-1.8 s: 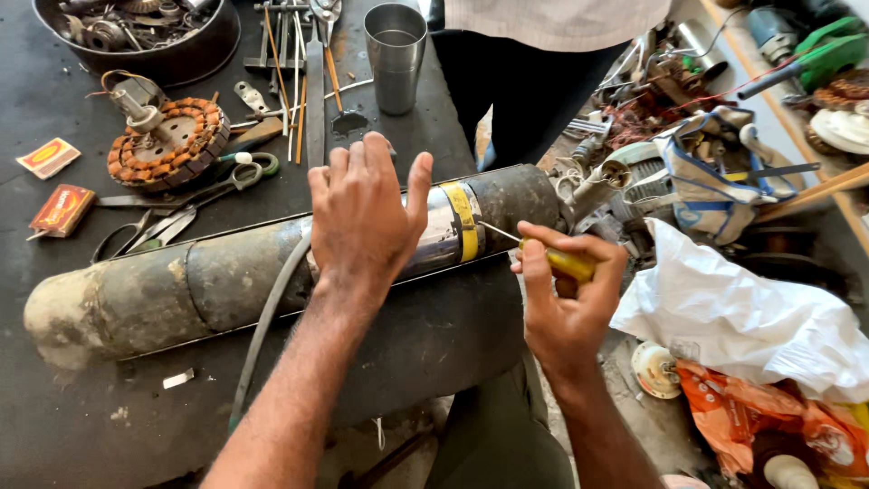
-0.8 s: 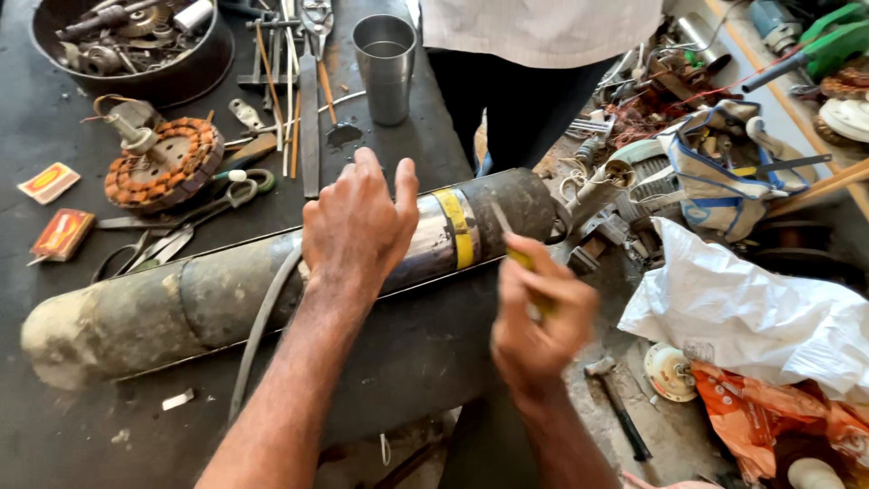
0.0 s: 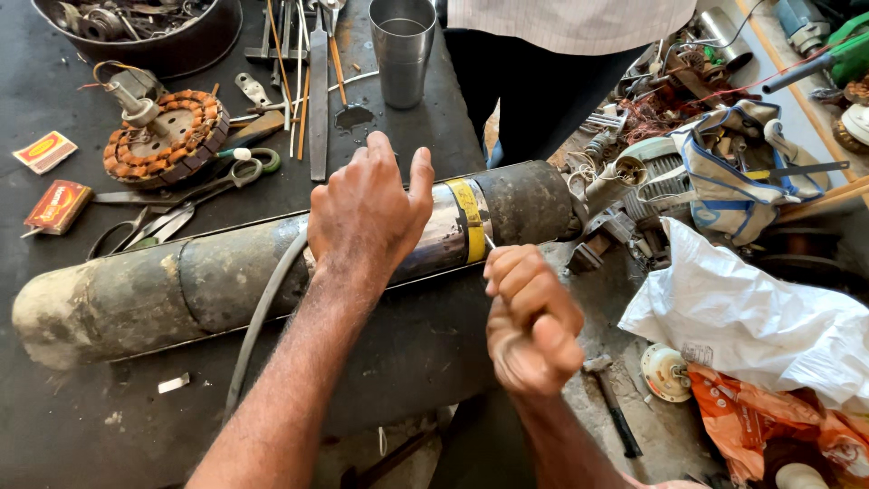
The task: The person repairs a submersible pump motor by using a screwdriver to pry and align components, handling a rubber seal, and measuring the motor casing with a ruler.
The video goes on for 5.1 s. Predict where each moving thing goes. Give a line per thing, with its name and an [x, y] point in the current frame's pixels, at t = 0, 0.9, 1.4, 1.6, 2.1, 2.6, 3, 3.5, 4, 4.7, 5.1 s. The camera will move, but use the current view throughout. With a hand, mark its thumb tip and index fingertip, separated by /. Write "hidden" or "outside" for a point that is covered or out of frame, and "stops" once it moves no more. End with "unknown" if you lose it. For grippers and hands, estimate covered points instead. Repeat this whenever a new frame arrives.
yellow-handled screwdriver: [492, 246] [500, 234] [494, 243] [517, 277] [529, 264] [498, 219] [526, 284] [493, 243] [487, 215] [508, 226] [526, 256]
right hand: [528, 312]/[525, 317] [550, 317]/[525, 333] [534, 314]/[515, 329] [539, 355]/[540, 376] [533, 342]/[551, 361] [552, 293]/[517, 296] [595, 359]/[549, 357] [576, 323]/[533, 335] [574, 309]/[533, 318] [573, 331]/[563, 344] [588, 272]/[537, 295]

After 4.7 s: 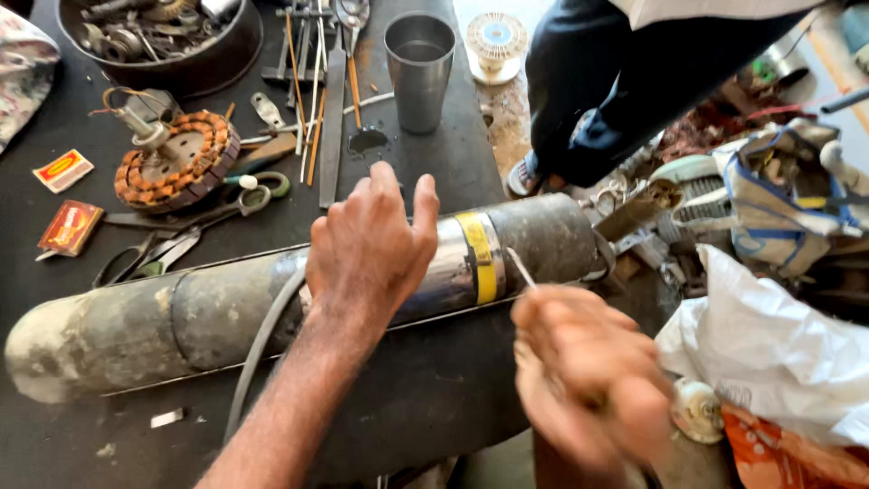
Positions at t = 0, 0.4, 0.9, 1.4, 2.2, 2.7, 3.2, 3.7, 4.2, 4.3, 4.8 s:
yellow-handled screwdriver: [527, 277] [547, 309] [553, 291] [514, 268] [508, 251] [533, 308] [555, 305] [534, 272] [508, 264] [545, 308] [522, 264]
right hand: [597, 411]/[586, 413] [616, 337]/[558, 349] [558, 315]/[557, 330] [554, 319]/[574, 343] [524, 325]/[574, 365] [555, 359]/[597, 398] [529, 351]/[530, 332] [659, 366]/[588, 381] [599, 331]/[569, 356] [593, 321]/[570, 346] [555, 302]/[563, 330]

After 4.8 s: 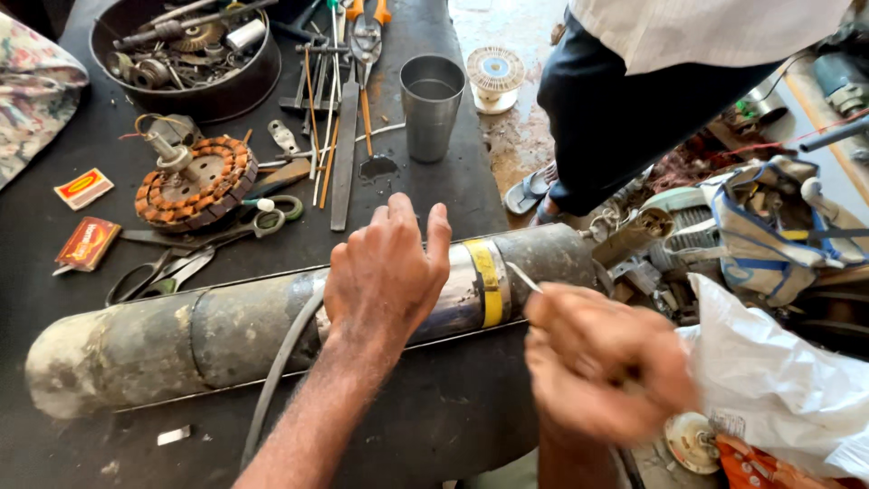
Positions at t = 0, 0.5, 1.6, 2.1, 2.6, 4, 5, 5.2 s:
yellow-handled screwdriver: [530, 283] [519, 281] [520, 278] [512, 281] [541, 311] [562, 305] [523, 300] [542, 324]
right hand: [562, 319]/[568, 346] [627, 309]/[574, 342] [617, 320]/[569, 350] [620, 326]/[566, 354] [632, 337]/[568, 360] [781, 342]/[695, 386] [618, 368]/[591, 398] [631, 397]/[603, 422]

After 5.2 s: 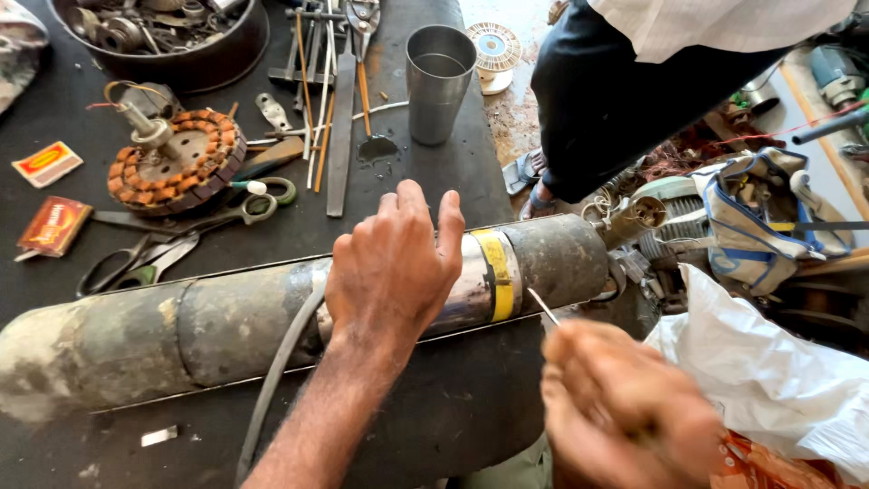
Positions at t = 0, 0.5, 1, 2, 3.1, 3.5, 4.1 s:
yellow-handled screwdriver: [550, 314] [563, 330] [586, 321] hidden [582, 286] [605, 288] [564, 281]
cylindrical submersible pump motor with cable: [301, 315] [302, 316] [298, 311] [304, 306] [288, 310] stops
left hand: [452, 193]/[416, 222] [449, 195]/[411, 222] [442, 192]/[407, 220] [445, 182]/[412, 204] [432, 184]/[403, 206] [409, 177]/[398, 194] [411, 185]/[393, 174]
right hand: [644, 390]/[608, 414] [683, 419]/[613, 421] [787, 303]/[722, 360] [611, 203]/[575, 246] [690, 213]/[619, 281] [708, 247]/[624, 293] [737, 285]/[644, 320]

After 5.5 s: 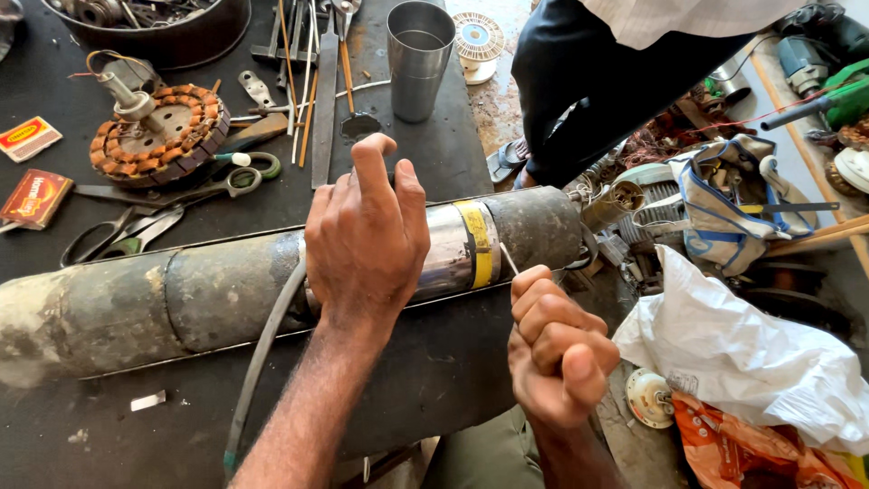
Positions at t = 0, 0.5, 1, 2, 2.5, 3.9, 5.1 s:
cylindrical submersible pump motor with cable: [288, 285] [292, 282] [296, 284] [283, 284] [281, 295] [276, 301] [302, 290]
small black rubber seal: hidden hidden hidden hidden hidden [338, 231] [350, 169]
left hand: [404, 165]/[385, 148] [410, 165]/[389, 144] [413, 167]/[391, 143] [408, 163]/[385, 139] [402, 175]/[379, 153] [349, 205]/[336, 193] [373, 149]/[355, 146]
right hand: [582, 354]/[556, 368] [570, 318]/[550, 352] [618, 331]/[574, 375] [456, 244]/[471, 172] [485, 321]/[489, 252] [478, 331]/[495, 267] [484, 351]/[508, 289]

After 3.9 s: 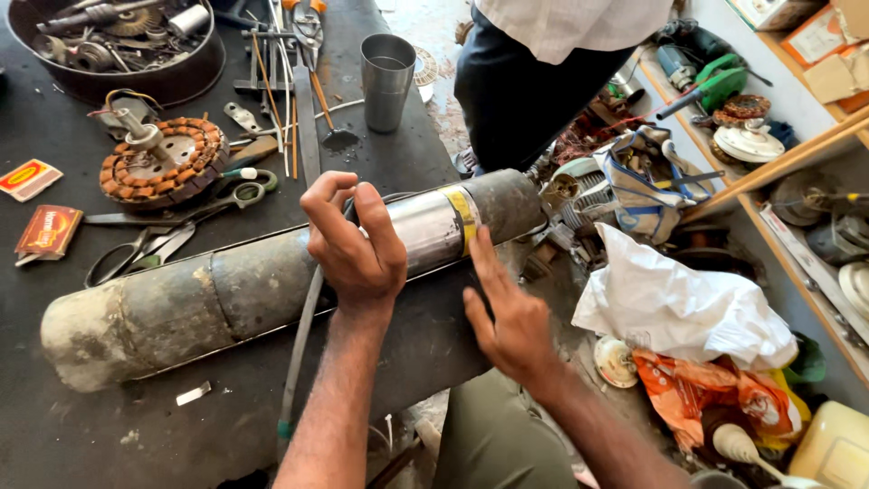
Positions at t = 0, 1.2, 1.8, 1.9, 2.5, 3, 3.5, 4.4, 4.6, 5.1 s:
yellow-handled screwdriver: hidden hidden [580, 219] [579, 239] hidden hidden [170, 276] stops
cylindrical submersible pump motor with cable: [299, 278] [320, 269] [314, 278] [314, 274] [318, 285] [329, 277] stops
small black rubber seal: [350, 211] [354, 161] [369, 201] [365, 199] [410, 247] [375, 217] [305, 351] [462, 344] [486, 330] [439, 402]
left hand: [359, 188]/[346, 179] [372, 143]/[356, 142] [382, 179]/[367, 175] [379, 178]/[364, 173] [422, 231]/[407, 225] [396, 202]/[388, 187] [264, 353]/[312, 303] [380, 345]/[449, 320] [374, 353]/[440, 336] [456, 406]/[437, 351]
right hand: [469, 293]/[477, 236] [475, 314]/[489, 256] [448, 205]/[455, 195] [448, 214]/[455, 196] [475, 257]/[485, 199] [497, 303]/[483, 284] [321, 159]/[309, 125] [445, 371]/[445, 307] [488, 348]/[477, 301] [449, 373]/[405, 317]

